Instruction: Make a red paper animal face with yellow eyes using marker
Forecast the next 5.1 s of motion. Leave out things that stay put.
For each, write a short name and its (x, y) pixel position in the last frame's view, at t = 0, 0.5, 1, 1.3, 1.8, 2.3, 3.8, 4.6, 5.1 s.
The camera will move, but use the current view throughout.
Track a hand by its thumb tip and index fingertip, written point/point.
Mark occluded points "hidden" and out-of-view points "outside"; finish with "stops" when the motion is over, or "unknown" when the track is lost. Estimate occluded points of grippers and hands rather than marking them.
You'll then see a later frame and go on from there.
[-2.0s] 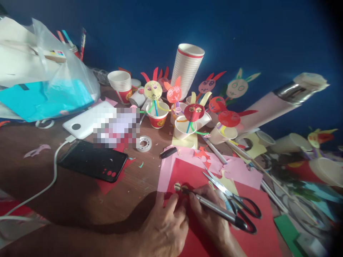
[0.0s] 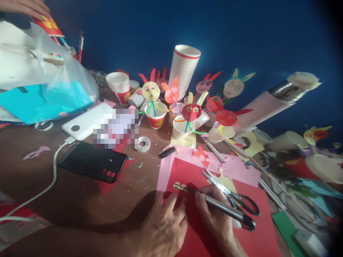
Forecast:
silver and black marker: (225, 209) (224, 210) (225, 211) (225, 211) (225, 211) (232, 221) (271, 224) (248, 217) (229, 230)
left hand: (186, 227)/(184, 216) (186, 226)/(183, 216) (186, 226)/(184, 215) (186, 227)/(184, 216) (187, 226)/(185, 215) (185, 226)/(185, 215) (177, 172)/(175, 163) (186, 165)/(184, 161) (195, 177)/(191, 174)
right hand: (198, 191)/(200, 199) (196, 192)/(198, 200) (198, 193)/(200, 202) (198, 192)/(200, 201) (197, 192)/(200, 202) (209, 194)/(216, 192) (252, 206)/(242, 191) (234, 207)/(233, 197) (223, 235)/(222, 214)

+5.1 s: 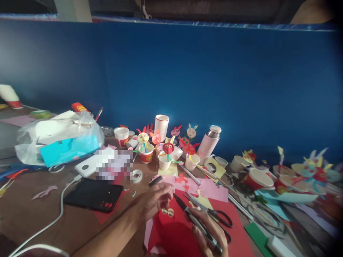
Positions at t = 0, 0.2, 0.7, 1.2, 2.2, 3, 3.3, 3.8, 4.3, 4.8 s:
silver and black marker: (198, 224) (197, 223) (216, 216) (204, 216) (209, 215) (205, 220) (206, 222) (209, 205) (206, 209) (205, 211)
black marker cap: (155, 181) (155, 181) (155, 181) (155, 181) (176, 198) (183, 209) (187, 213) (189, 187) (187, 189) (186, 191)
right hand: (195, 229)/(193, 214) (194, 226)/(192, 213) (210, 220)/(209, 209) (197, 220)/(194, 208) (206, 212)/(204, 218) (199, 212)/(198, 222) (200, 212)/(199, 224) (209, 205)/(203, 197) (203, 212)/(200, 201) (197, 213)/(197, 204)

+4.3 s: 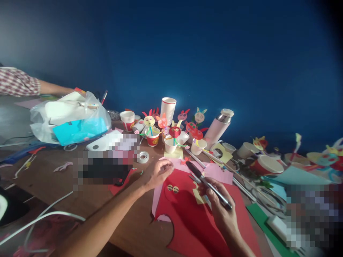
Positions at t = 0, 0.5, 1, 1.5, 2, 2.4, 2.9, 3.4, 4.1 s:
silver and black marker: (211, 188) (209, 189) (217, 189) (199, 195) (205, 192) (201, 181) (190, 157) (193, 156) (209, 152)
black marker cap: (193, 169) (192, 172) (197, 173) (181, 182) (185, 190) (184, 182) (176, 167) (179, 166) (187, 176)
left hand: (172, 166)/(173, 171) (160, 166)/(168, 164) (170, 168)/(174, 168) unknown
right hand: (208, 190)/(205, 180) (202, 190)/(202, 183) (206, 188)/(205, 181) (197, 200)/(190, 189) (195, 193)/(191, 190) (188, 184)/(186, 185) (179, 160)/(180, 172) (184, 156)/(180, 170) (215, 144)/(210, 157)

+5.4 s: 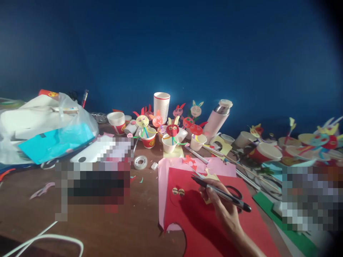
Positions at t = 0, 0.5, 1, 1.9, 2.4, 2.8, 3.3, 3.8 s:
silver and black marker: (222, 194) (213, 194) (201, 209) (204, 208) (192, 205) (199, 204) (210, 203) (206, 209)
right hand: (208, 189)/(203, 184) (196, 190)/(198, 192) (184, 198)/(187, 202) (187, 200)/(189, 207) (182, 196)/(183, 198) unknown

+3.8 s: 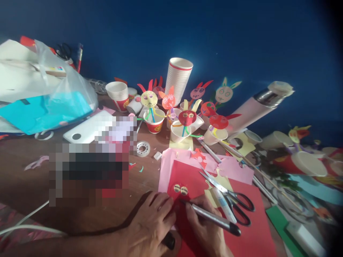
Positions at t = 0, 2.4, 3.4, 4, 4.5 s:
silver and black marker: (211, 217) hidden (185, 204) (184, 199) (208, 198)
black marker cap: (169, 241) hidden (167, 232) (167, 224) (148, 223)
left hand: (178, 236)/(175, 218) (172, 218)/(172, 208) (175, 242)/(175, 213) (174, 228)/(172, 206) (158, 223)/(162, 213)

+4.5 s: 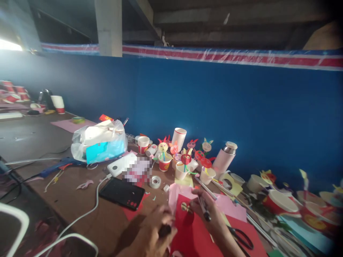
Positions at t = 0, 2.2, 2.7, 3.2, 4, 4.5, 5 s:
silver and black marker: (203, 205) hidden (197, 214) (201, 211) (212, 211) (208, 217) (205, 223)
black marker cap: (165, 231) (161, 194) (164, 200) (168, 197) (168, 193) (168, 190) (179, 242)
red paper face with yellow eyes: (186, 211) hidden (181, 207) (183, 206) (185, 200) (185, 204) (190, 211)
left hand: (173, 228)/(174, 224) (174, 192)/(172, 199) (177, 202)/(172, 210) (182, 202)/(173, 209) unknown

